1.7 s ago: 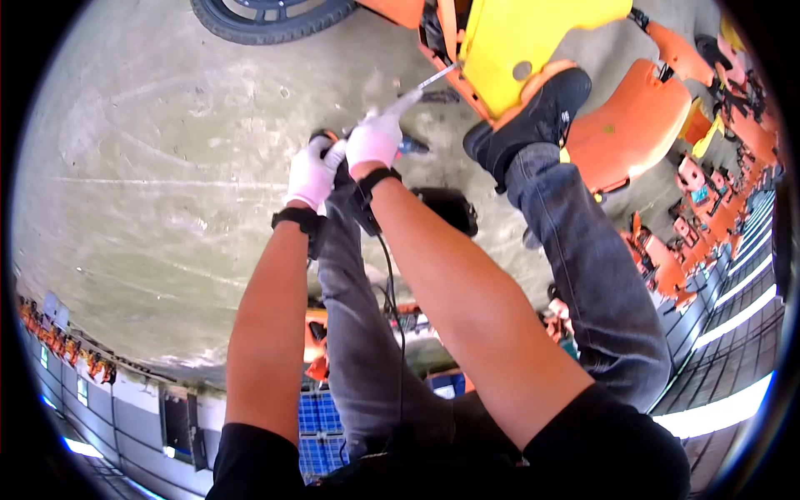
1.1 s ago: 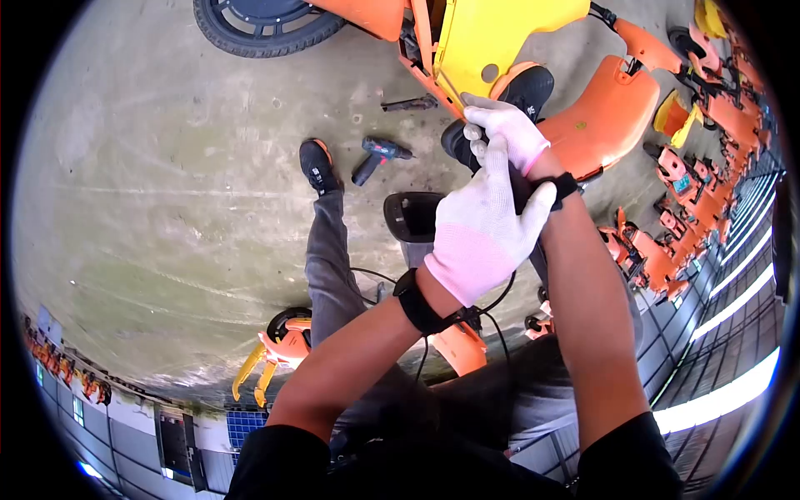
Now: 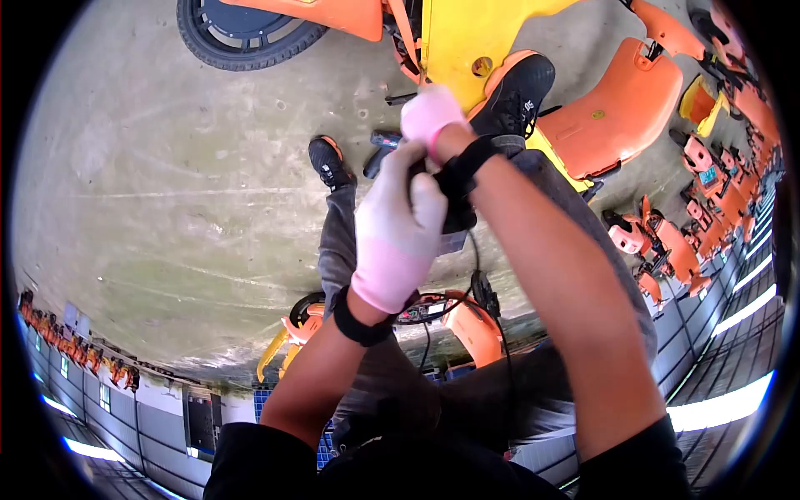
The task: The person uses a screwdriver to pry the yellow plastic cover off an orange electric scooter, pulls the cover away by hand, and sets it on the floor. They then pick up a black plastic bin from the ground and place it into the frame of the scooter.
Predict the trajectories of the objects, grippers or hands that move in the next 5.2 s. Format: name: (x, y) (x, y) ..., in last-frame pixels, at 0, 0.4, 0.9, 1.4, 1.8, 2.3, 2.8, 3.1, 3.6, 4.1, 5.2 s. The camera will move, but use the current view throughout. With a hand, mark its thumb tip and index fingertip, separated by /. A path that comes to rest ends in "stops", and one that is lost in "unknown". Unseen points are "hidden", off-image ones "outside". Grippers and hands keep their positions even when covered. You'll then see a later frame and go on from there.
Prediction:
long screwdriver with black handle: (419, 144) (356, 130) (371, 30) (459, 144) (516, 105) (537, 107) (526, 108) (519, 108) (522, 107) (530, 112) (475, 107)
left hand: (417, 170)/(419, 149) (336, 154)/(333, 151) (361, 10)/(342, 16) (495, 188)/(452, 158) (575, 113)/(539, 100) (451, 90)/(452, 91) (417, 19)/(396, 18) (415, 11)/(394, 24) (416, 11)/(401, 15) outside outside
right hand: (413, 127)/(418, 128) (371, 105)/(399, 85) (371, 53)/(375, 59) (435, 122)/(432, 108) (539, 99)/(547, 115) (583, 124)/(575, 113) (564, 133)/(545, 102) (557, 140)/(539, 108) (559, 142)/(546, 109) (556, 150)/(551, 117) (471, 145)/(480, 136)

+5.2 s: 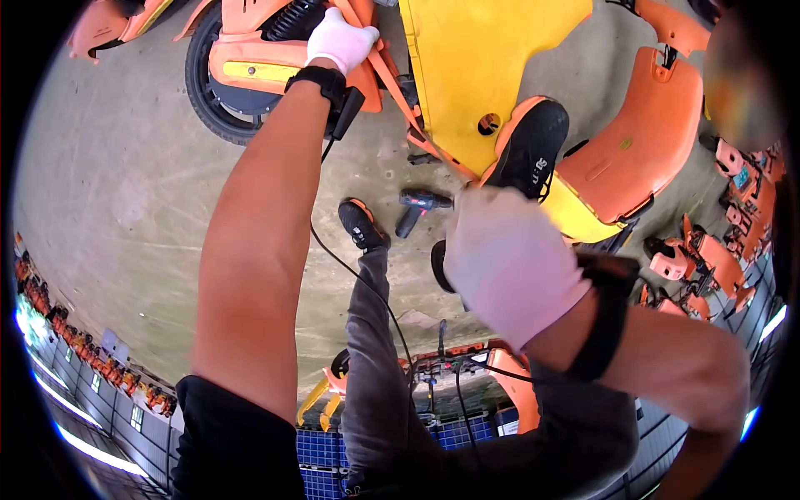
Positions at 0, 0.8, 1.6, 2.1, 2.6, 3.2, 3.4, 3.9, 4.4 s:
long screwdriver with black handle: (469, 190) (373, 181) (386, 228) (442, 230) (471, 222) (481, 140) (434, 211) (405, 217) (361, 222)
left hand: (369, 28)/(346, 22) (334, 140)/(334, 144) (380, 263)/(362, 211) (463, 296)/(457, 264) (523, 289)/(506, 261) (582, 105)/(573, 129) (452, 252)/(459, 257) (383, 259)/(384, 230) (346, 247)/(339, 247)
right hand: (466, 235)/(477, 222) (349, 204)/(362, 195) (387, 171)/(382, 180) (435, 185)/(425, 211) (451, 185)/(453, 209) (443, 154)/(453, 167) (414, 178)/(420, 186) (407, 173)/(414, 173) (383, 159)/(397, 167)

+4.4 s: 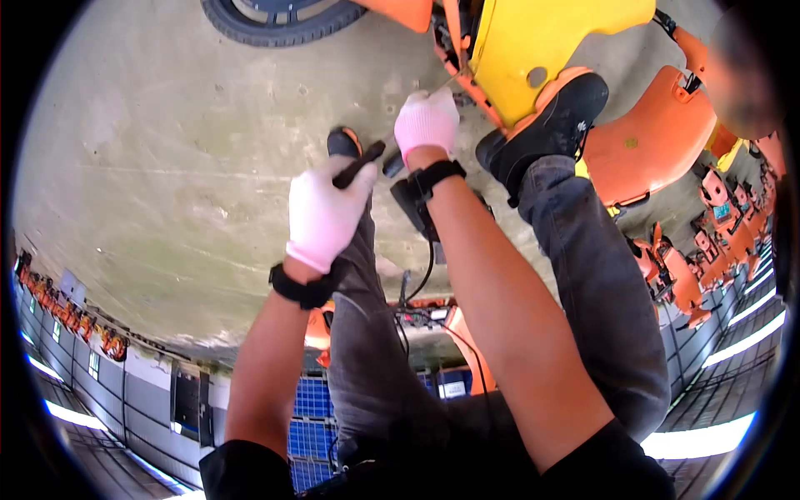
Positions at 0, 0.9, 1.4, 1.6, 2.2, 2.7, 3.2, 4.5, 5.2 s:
long screwdriver with black handle: (385, 142) (428, 166) (495, 167) (504, 157) (532, 148) (526, 128) (479, 130) (575, 117) (572, 138)
left hand: (368, 166)/(356, 166) (409, 227)/(397, 184) (546, 237)/(503, 175) (565, 230)/(517, 169) (620, 216)/(564, 161) (615, 174)/(563, 153) (497, 188)/(489, 187) (482, 150)/(480, 133) (494, 14)/(471, 15)
right hand: (421, 81)/(430, 93) (448, 96)/(436, 106) (471, 104)/(470, 117) (472, 96)/(471, 113) (489, 94)/(494, 109) (481, 79)/(487, 92) (461, 86)/(467, 99) (608, 149)/(594, 116) (606, 173)/(588, 132)

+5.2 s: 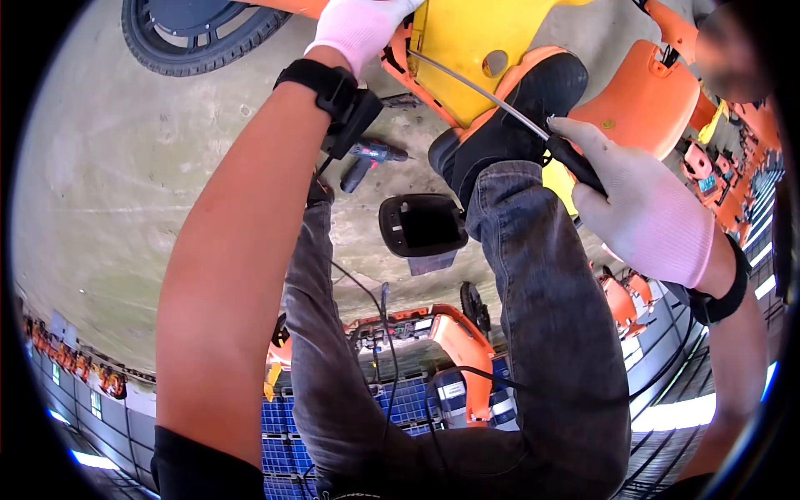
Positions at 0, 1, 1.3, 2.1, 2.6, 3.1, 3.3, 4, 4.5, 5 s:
long screwdriver with black handle: (540, 132) (555, 134) (549, 148) (500, 181) (511, 211) (503, 234) (497, 227) (505, 224) (505, 241) (495, 225)
left hand: outside (396, 12)/(395, 20) (401, 16)/(398, 22) (413, 21)/(409, 25) (425, 35)/(422, 37) (448, 57)/(437, 46) (450, 56)/(436, 49) (439, 47)/(428, 38) (443, 62)/(419, 60) (437, 54)/(416, 58)
right hand: (589, 176)/(561, 123) (619, 169)/(593, 126) (603, 190)/(579, 148) (524, 258)/(522, 209) (517, 271)/(519, 229) (499, 290)/(510, 257) (494, 279)/(507, 238) (512, 277)/(520, 237) (504, 275)/(493, 234) (515, 256)/(518, 217)

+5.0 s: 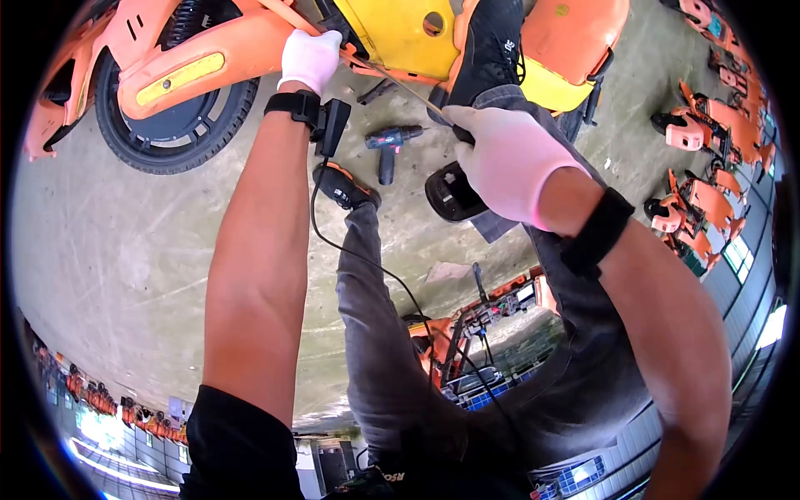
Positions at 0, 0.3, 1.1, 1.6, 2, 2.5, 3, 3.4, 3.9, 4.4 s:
long screwdriver with black handle: (444, 117) (449, 118) (430, 117) (401, 177) (432, 170) (450, 147) (469, 78) (440, 75) (469, 78) (482, 93)
left hand: (335, 30)/(330, 43) (333, 33)/(329, 38) (340, 29)/(339, 34) (331, 36)/(334, 40) (331, 34)/(332, 31) (338, 25)/(340, 27) (347, 24)/(344, 26) (352, 30)/(351, 35) (348, 35)/(352, 38) (345, 32)/(351, 35)
right hand: (482, 136)/(468, 101) (462, 136)/(451, 124) (472, 159)/(456, 123) (411, 199)/(394, 178) (449, 200)/(443, 169) (485, 178)/(474, 144) (509, 85)/(482, 62) (497, 101)/(475, 81) (505, 101)/(484, 89) (517, 107)/(498, 101)

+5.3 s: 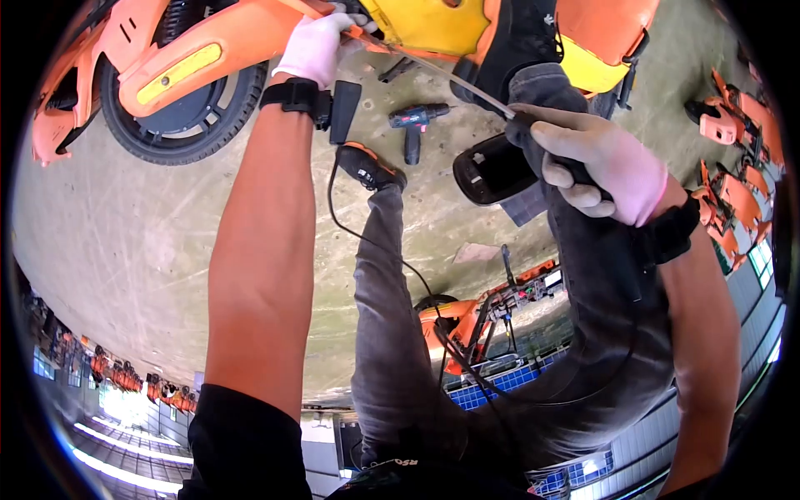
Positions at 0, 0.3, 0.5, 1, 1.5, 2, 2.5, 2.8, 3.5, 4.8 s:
long screwdriver with black handle: (506, 111) (505, 105) (510, 96) (498, 125) (434, 170) (479, 156) (469, 153) (470, 147) (472, 185) (490, 120)
right hand: (544, 126)/(516, 118) (536, 123)/(518, 77) (545, 121)/(530, 87) (520, 140)/(496, 131) (453, 193)/(430, 181) (497, 182)/(490, 145) (486, 173)/(478, 142) (484, 163)/(472, 141) (481, 208)/(478, 180) (513, 117)/(496, 88)

